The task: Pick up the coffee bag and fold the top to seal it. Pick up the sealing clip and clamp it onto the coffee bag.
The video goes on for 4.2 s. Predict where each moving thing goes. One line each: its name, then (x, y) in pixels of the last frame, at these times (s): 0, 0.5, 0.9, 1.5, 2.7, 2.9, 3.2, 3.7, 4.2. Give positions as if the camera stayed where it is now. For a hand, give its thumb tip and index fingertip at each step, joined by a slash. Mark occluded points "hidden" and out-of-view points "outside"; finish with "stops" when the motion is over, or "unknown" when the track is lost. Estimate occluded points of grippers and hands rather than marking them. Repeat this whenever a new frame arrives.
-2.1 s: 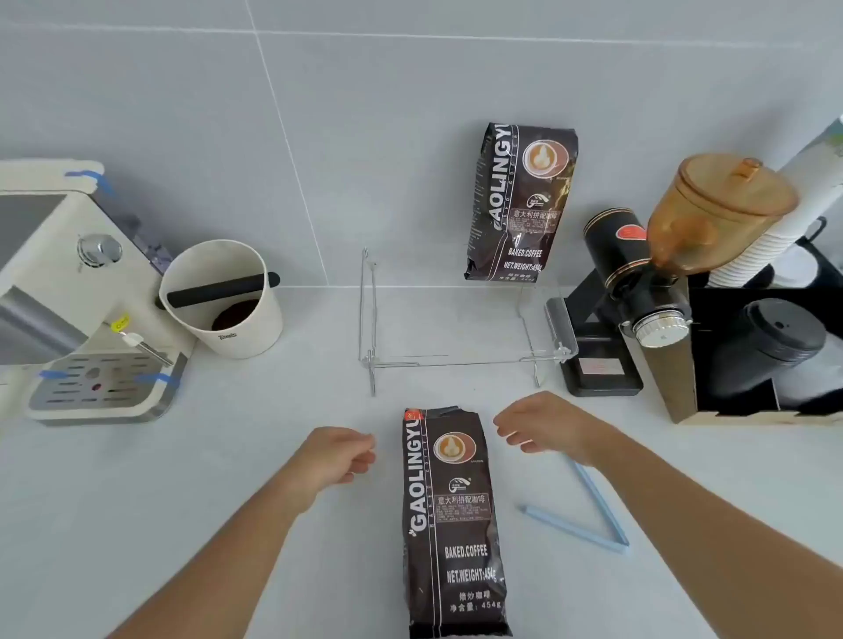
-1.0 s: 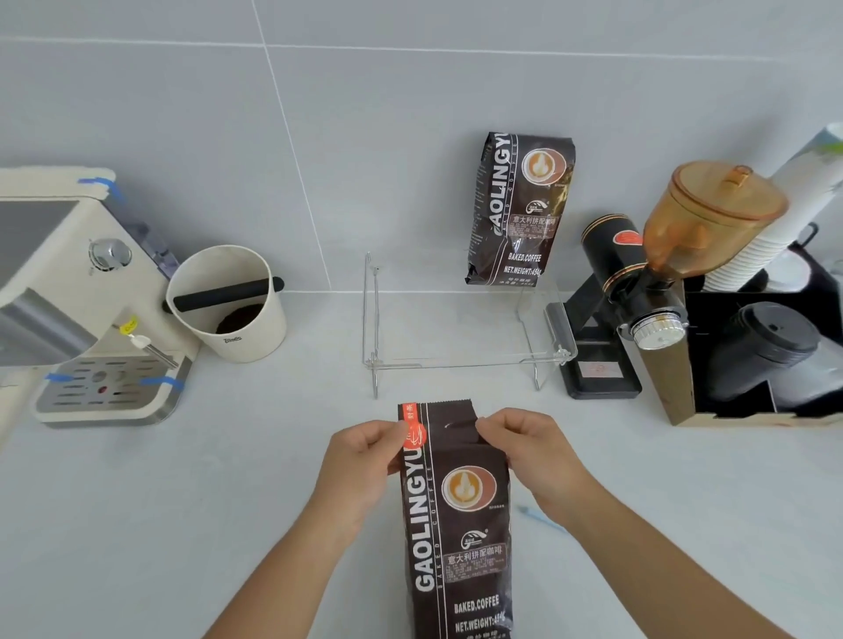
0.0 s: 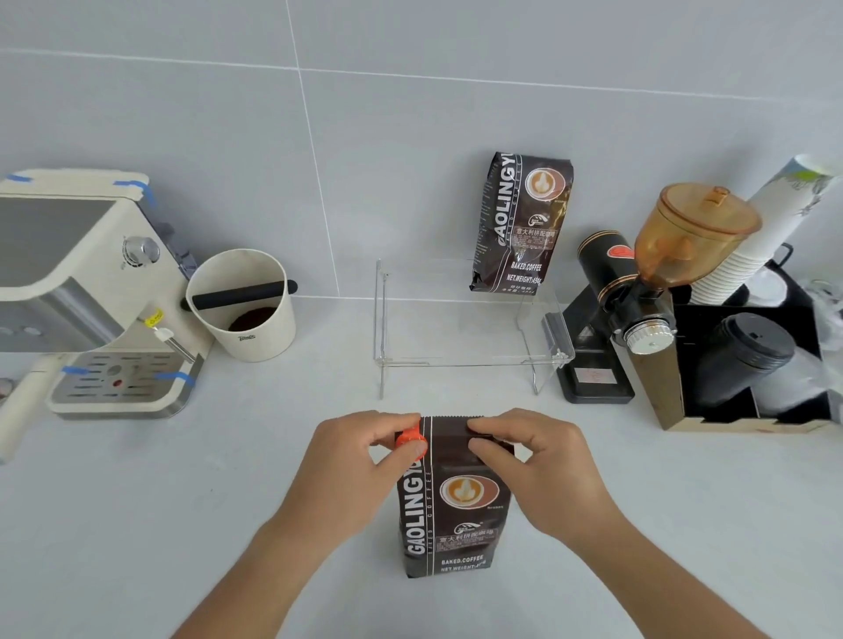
dark brown coffee bag: (453, 499) (455, 517) (454, 518) (454, 527) (458, 516) (458, 517) (458, 522) (470, 509) (459, 512)
light blue sealing clip: (553, 503) (553, 503) (553, 503) hidden (579, 506) (579, 505) (583, 455) (494, 460) (460, 484)
left hand: (420, 445)/(427, 416) (422, 455)/(431, 459) (438, 483)/(444, 445) (415, 479)/(432, 474) (411, 475)/(426, 461) (418, 481)/(414, 464) (402, 487)/(412, 478) (421, 468)/(432, 459) (406, 474)/(416, 456)
right hand: (473, 444)/(463, 428) (477, 454)/(475, 465) (470, 445)/(459, 447) (485, 482)/(472, 473) (619, 533)/(619, 546) (619, 525)/(616, 535) (622, 466)/(617, 467) (540, 449)/(540, 457) (517, 494)/(504, 476)

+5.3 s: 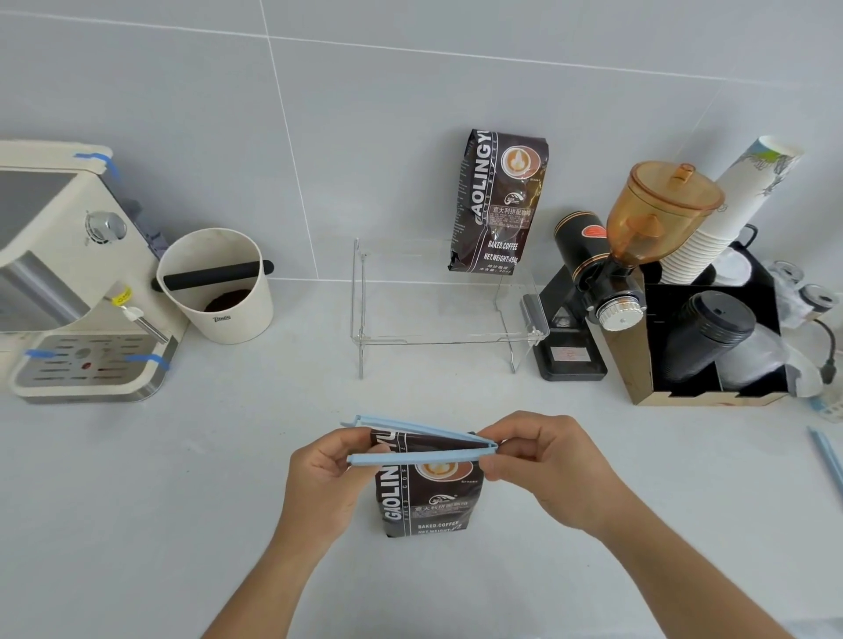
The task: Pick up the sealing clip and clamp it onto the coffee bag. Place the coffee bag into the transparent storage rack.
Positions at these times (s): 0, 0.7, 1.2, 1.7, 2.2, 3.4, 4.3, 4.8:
dark brown coffee bag: (428, 485) (427, 484) (429, 487) (429, 481) (429, 463) (430, 315) (416, 182) (406, 199)
light blue sealing clip: (423, 444) (420, 439) (426, 437) (427, 430) (423, 406) (421, 235) (414, 119) (399, 139)
left hand: (383, 454)/(391, 437) (373, 462)/(375, 414) (369, 449)/(341, 439) (375, 435)/(343, 439) (391, 466)/(387, 414) (397, 352)/(379, 297) (386, 198)/(383, 162) (385, 218)/(380, 196)
right hand: (480, 468)/(473, 446) (482, 459)/(474, 448) (484, 446)/(470, 440) (483, 443)/(474, 429) (468, 478)/(454, 441) (473, 334)/(460, 300) (441, 207)/(436, 177) (428, 216)/(425, 186)

